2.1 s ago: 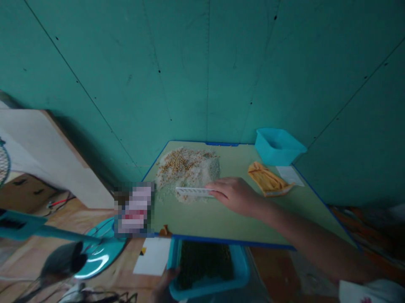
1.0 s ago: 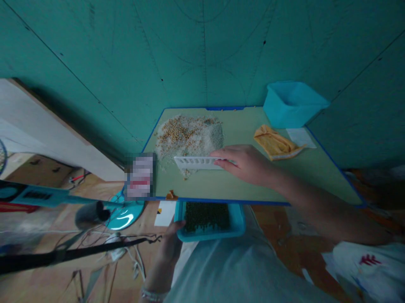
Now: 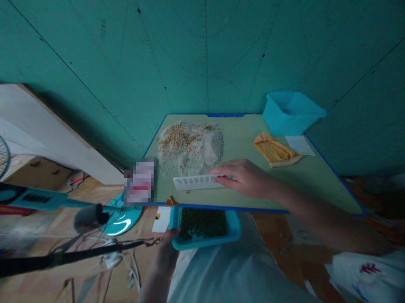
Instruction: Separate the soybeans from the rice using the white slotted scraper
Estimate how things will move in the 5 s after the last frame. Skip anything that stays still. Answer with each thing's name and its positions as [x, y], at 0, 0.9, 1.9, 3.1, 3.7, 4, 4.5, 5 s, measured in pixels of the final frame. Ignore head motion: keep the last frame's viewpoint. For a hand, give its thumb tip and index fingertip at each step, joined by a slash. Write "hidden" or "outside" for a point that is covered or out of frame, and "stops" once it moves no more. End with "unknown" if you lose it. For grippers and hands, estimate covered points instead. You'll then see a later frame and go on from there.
white slotted scraper: [202, 182] [204, 183] [210, 215] [229, 155] [233, 166] [236, 168] [236, 179] [237, 185]
left hand: [181, 227]/[183, 214] [181, 227]/[183, 218] [185, 221]/[186, 216] [181, 237]/[184, 221] [183, 236]/[187, 219] stops
right hand: [216, 181]/[207, 177] [218, 182]/[209, 178] [243, 218]/[230, 216] [240, 161]/[236, 159] [244, 173]/[240, 169] [247, 175]/[242, 172] [246, 186]/[241, 183] [247, 191]/[241, 187]

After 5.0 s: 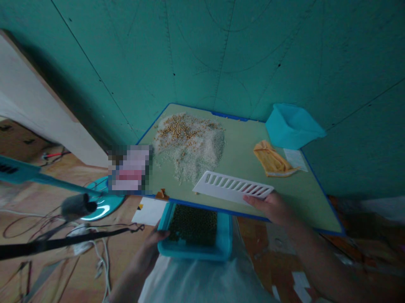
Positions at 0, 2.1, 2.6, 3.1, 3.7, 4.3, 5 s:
white slotted scraper: [233, 189] [200, 150] [196, 164] [199, 161] [182, 160] [187, 166] [204, 181]
right hand: [243, 196]/[236, 191] [213, 159]/[209, 164] [211, 171]/[205, 173] [213, 168]/[208, 170] [197, 163]/[195, 164] [201, 167]/[201, 169] [218, 181]/[216, 182]

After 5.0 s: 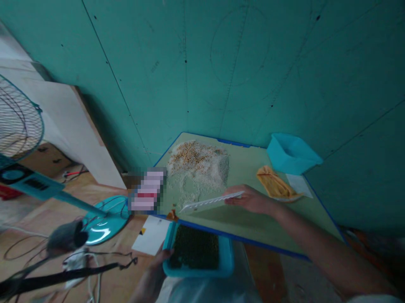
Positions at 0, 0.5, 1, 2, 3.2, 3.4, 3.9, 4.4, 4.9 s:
white slotted scraper: [213, 202] [199, 192] [190, 204] [184, 179] [216, 187] [211, 193] [212, 193] [214, 194] [216, 201]
blue tray of green beans: [198, 250] [197, 248] [197, 250] [190, 249] [198, 244] [198, 247] [206, 246] [210, 248] [209, 247]
left hand: [174, 246]/[174, 230] [173, 246]/[177, 230] [172, 248]/[176, 231] [165, 253]/[168, 234] [173, 243]/[177, 229] [173, 242]/[177, 229] [181, 237]/[184, 224] [185, 238]/[187, 225] [185, 238]/[189, 227]
right hand: [225, 202]/[224, 203] [211, 192]/[205, 192] [206, 201]/[196, 198] [196, 173]/[192, 171] [232, 190]/[231, 184] [229, 194]/[226, 187] [231, 196]/[228, 189] [232, 197]/[228, 190] [235, 202]/[231, 196]

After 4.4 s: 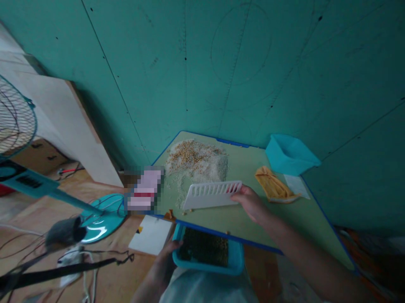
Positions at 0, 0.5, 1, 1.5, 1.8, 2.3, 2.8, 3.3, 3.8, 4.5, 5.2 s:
white slotted scraper: [213, 195] [215, 202] [216, 208] [258, 210] [269, 216] [271, 190] [254, 203] [243, 218] [215, 172] [217, 179] [218, 187]
blue tray of green beans: [208, 250] [207, 248] [203, 247] [211, 248] [215, 249] [211, 250] [213, 249] [212, 249] [199, 248] stops
left hand: [183, 240]/[185, 226] [182, 240]/[186, 228] [178, 239]/[183, 227] [188, 236]/[190, 220] [193, 235]/[194, 218] [189, 238]/[185, 222] [191, 236]/[192, 223] [189, 238]/[193, 229] [175, 240]/[179, 232] stops
right hand: [231, 198]/[227, 191] [233, 203]/[229, 197] [237, 208]/[234, 202] [277, 213]/[275, 208] [289, 219]/[286, 215] [286, 194]/[286, 189] [272, 208]/[269, 204] [263, 221]/[258, 217] [232, 172]/[231, 169] [230, 173]/[230, 173] [231, 177]/[231, 176]

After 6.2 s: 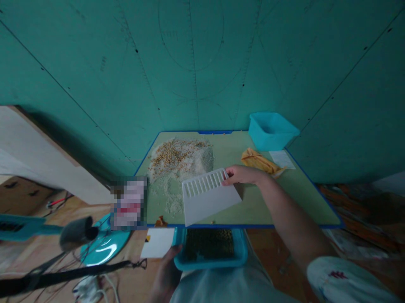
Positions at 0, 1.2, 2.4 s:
white slotted scraper: [209, 195] [178, 204] [207, 176]
blue tray of green beans: [210, 247] [206, 248] [202, 246]
left hand: [183, 244]/[183, 233] [180, 245]/[184, 231] [175, 244]/[177, 235]
right hand: [223, 187]/[221, 184] [193, 212]/[195, 214] [220, 179]/[222, 181]

